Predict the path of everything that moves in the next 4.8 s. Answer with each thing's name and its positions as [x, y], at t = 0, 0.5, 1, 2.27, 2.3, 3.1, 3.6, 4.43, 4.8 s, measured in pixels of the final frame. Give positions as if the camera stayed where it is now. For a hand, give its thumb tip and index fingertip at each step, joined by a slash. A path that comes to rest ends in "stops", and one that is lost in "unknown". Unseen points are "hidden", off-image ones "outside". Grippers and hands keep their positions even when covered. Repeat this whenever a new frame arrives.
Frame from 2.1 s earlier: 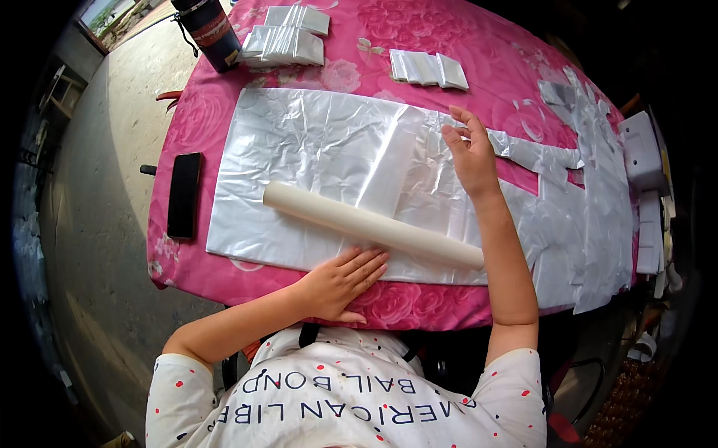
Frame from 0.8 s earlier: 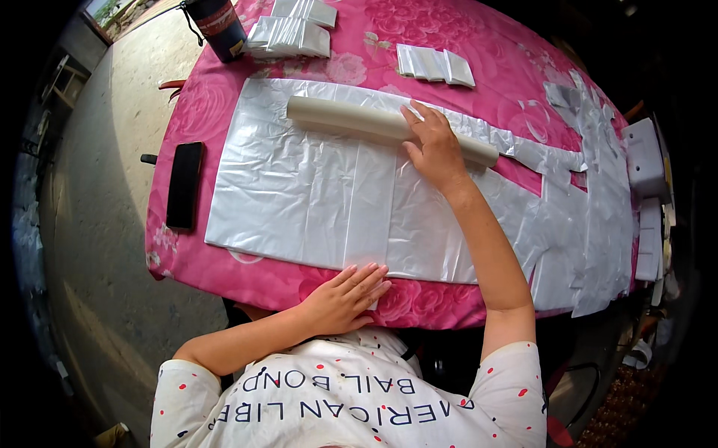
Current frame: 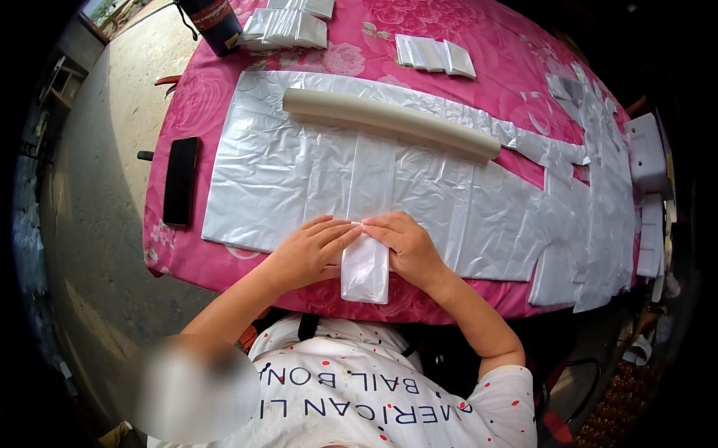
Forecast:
translucent white plastic bag: [368, 224] [372, 180] [375, 180] [363, 207] [362, 207] [368, 209] [363, 274] [458, 71] [457, 66]
left hand: [344, 271]/[362, 229] [358, 231]/[357, 183] [371, 236]/[370, 191] [348, 219]/[333, 181] [348, 216]/[332, 178] [395, 245]/[369, 180] [361, 310]/[371, 249] [309, 275]/[308, 233] [326, 279]/[324, 237]
right hand: [379, 242]/[366, 228] [384, 200]/[386, 210] [389, 212]/[394, 180] [380, 215]/[385, 220] [380, 215]/[385, 221] [380, 220]/[388, 225] [401, 266]/[406, 252] [468, 85]/[475, 78] [461, 82]/[462, 70]

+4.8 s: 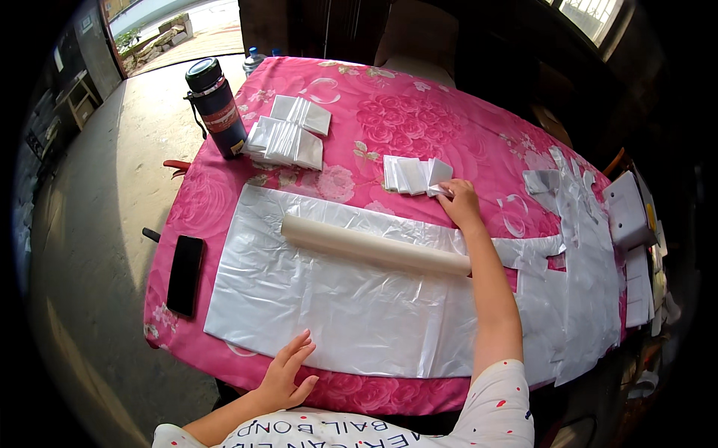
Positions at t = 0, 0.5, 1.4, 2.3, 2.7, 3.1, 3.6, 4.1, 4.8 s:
white rolling tube: [381, 248] [389, 255] [427, 329] [426, 334] [433, 333] stops
translucent white plastic bag: [376, 297] [376, 297] [376, 297] [372, 301] [371, 297] [370, 298] [375, 290] [362, 279] [333, 290]
left hand: [315, 378]/[315, 346] [342, 378]/[352, 351] [422, 377]/[435, 339] [285, 291]/[287, 288] [295, 274]/[301, 255] [417, 335]/[423, 305] [414, 339]/[420, 305] [422, 336]/[424, 304] [325, 291]/[332, 268]
right hand: [443, 194]/[445, 183] [432, 285]/[437, 256] [550, 326]/[553, 319] [403, 400]/[426, 395] [411, 401]/[424, 401] [415, 399]/[423, 401] [479, 236]/[470, 232] [276, 251]/[298, 200] [340, 252]/[354, 226]

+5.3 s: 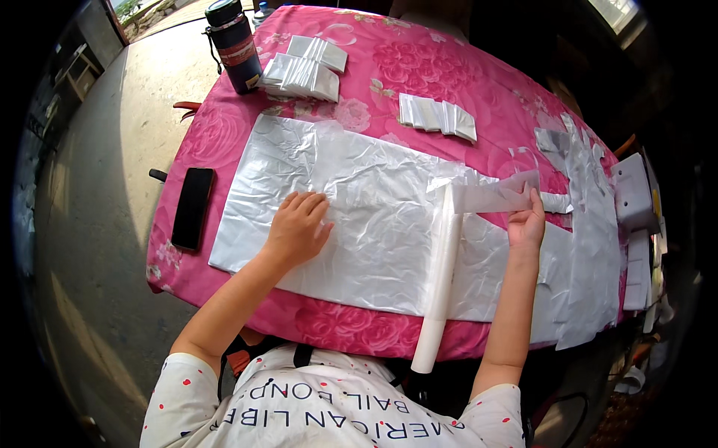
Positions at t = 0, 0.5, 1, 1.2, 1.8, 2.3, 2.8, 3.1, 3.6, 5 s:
white rolling tube: [442, 276] [442, 275] [372, 257] [313, 248] [246, 215] [282, 208] [316, 242] [329, 246] [310, 301] [367, 253]
translucent white plastic bag: [342, 222] [346, 224] [330, 220] [301, 209] [253, 196] [294, 173] [331, 203] [346, 211] [343, 256] [378, 232]
left hand: [327, 224]/[328, 203] [308, 209]/[308, 202] [266, 221]/[265, 207] [234, 243]/[231, 229] [254, 309]/[229, 280] [287, 331]/[288, 305] [300, 345]/[318, 327] [303, 299]/[315, 298] [289, 334]/[298, 343] [352, 307]/[367, 271]
right hand: [531, 193]/[525, 187] [447, 309]/[454, 271] [306, 345]/[284, 304] [312, 297]/[295, 261] [231, 206]/[241, 169] [256, 196]/[273, 172] [297, 238]/[304, 209] [300, 259]/[314, 235] [410, 197]/[405, 198] [412, 171]/[413, 173]

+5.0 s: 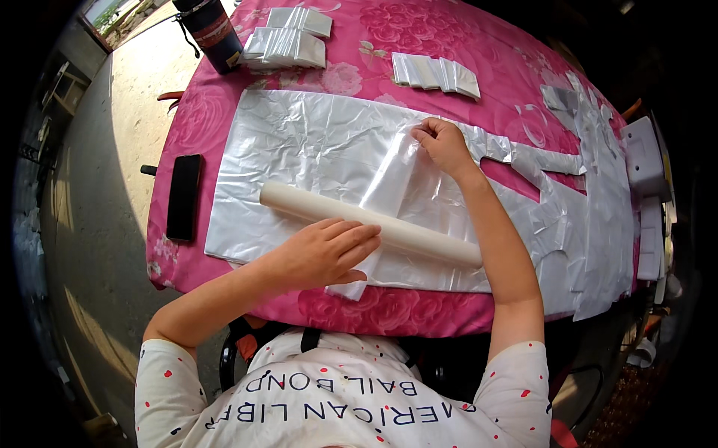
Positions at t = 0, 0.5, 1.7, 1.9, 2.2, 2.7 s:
white rolling tube: [372, 226] [372, 226] [386, 146] stops
translucent white plastic bag: [383, 202] [379, 194] [375, 224] [369, 246] [371, 252] [371, 253]
left hand: [358, 286]/[371, 245] [369, 329]/[383, 273] [364, 337]/[386, 308] [346, 328]/[360, 314] [348, 335]/[360, 317] [346, 285]/[367, 244]
right hand: [412, 134]/[415, 136] [399, 196]/[396, 173] [402, 159]/[391, 133] [395, 228]/[372, 211] [385, 278]/[366, 255] [389, 270]/[376, 254]

